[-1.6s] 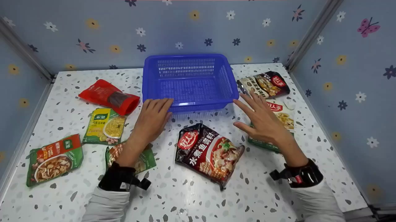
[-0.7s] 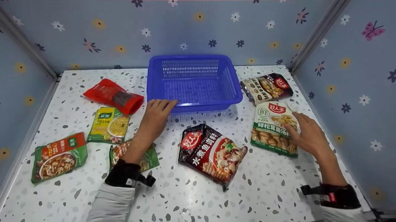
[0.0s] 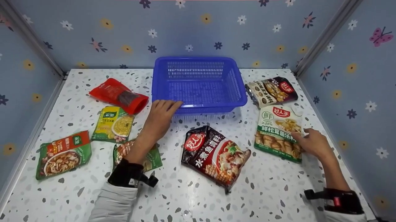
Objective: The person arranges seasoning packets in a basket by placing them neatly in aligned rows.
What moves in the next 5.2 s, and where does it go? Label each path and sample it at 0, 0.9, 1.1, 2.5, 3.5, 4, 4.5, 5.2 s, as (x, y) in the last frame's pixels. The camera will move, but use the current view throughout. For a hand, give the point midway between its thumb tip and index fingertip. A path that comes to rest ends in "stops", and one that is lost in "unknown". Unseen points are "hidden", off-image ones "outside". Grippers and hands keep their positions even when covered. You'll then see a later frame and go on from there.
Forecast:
green and white mushroom soup packet: (279, 132) (277, 131) (275, 131) (276, 132) (287, 114) (287, 97) (274, 72) (240, 59)
right hand: (295, 127) (284, 126) (280, 128) (282, 121) (292, 109) (293, 94) (277, 69) (241, 60)

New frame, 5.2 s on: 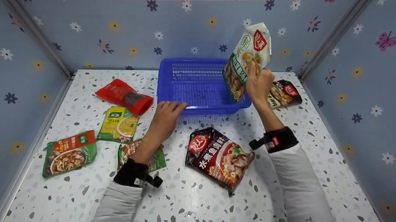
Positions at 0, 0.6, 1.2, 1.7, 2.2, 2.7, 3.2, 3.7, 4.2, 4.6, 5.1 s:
green and white mushroom soup packet: (246, 62) (236, 72) (236, 73) (238, 73) (241, 74) stops
right hand: (246, 63) (234, 76) (235, 77) (235, 73) (241, 68) (245, 68) (254, 77) (275, 90) (295, 93) (296, 95) (291, 98)

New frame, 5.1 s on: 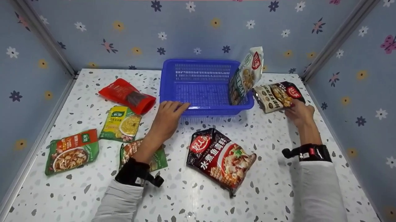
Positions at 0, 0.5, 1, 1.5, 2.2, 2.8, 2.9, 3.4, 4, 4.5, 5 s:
purple and cream seasoning packet: (278, 96) (278, 96) (279, 98) (279, 99) (281, 92) (287, 89) (289, 88) (307, 79) (329, 72) (295, 64) (268, 55)
right hand: (294, 99) (287, 98) (280, 96) (279, 96) (285, 90) (290, 86) (294, 84) (312, 78) (337, 75) (305, 68) (273, 60)

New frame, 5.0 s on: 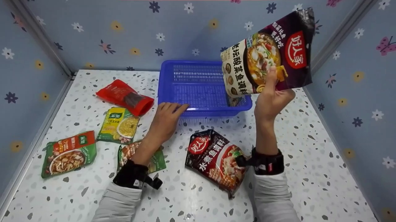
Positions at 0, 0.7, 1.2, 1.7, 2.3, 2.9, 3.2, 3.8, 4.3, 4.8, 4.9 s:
purple and cream seasoning packet: (267, 58) (239, 68) (228, 76) (227, 77) (231, 76) stops
right hand: (272, 61) (239, 67) (227, 80) (227, 80) (228, 79) (229, 79) (228, 80) (223, 78) (225, 73) (228, 75) (230, 76)

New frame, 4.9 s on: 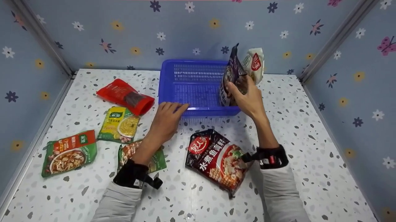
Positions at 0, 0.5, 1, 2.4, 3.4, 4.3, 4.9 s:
right hand: (231, 76) (240, 83) (222, 110) (202, 138) (202, 136) (208, 135) (210, 135)

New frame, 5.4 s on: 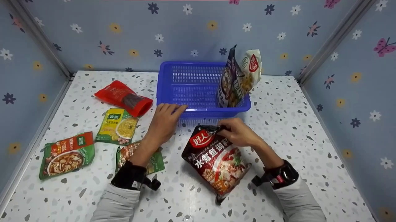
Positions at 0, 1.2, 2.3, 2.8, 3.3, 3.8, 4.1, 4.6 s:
black and red fish seasoning packet: (216, 160) (209, 132) (227, 93) (222, 78) (219, 69) (218, 72) (211, 77) (210, 81)
right hand: (212, 129) (224, 123) (244, 87) (232, 74) (226, 66) (221, 69) (215, 73) (214, 77)

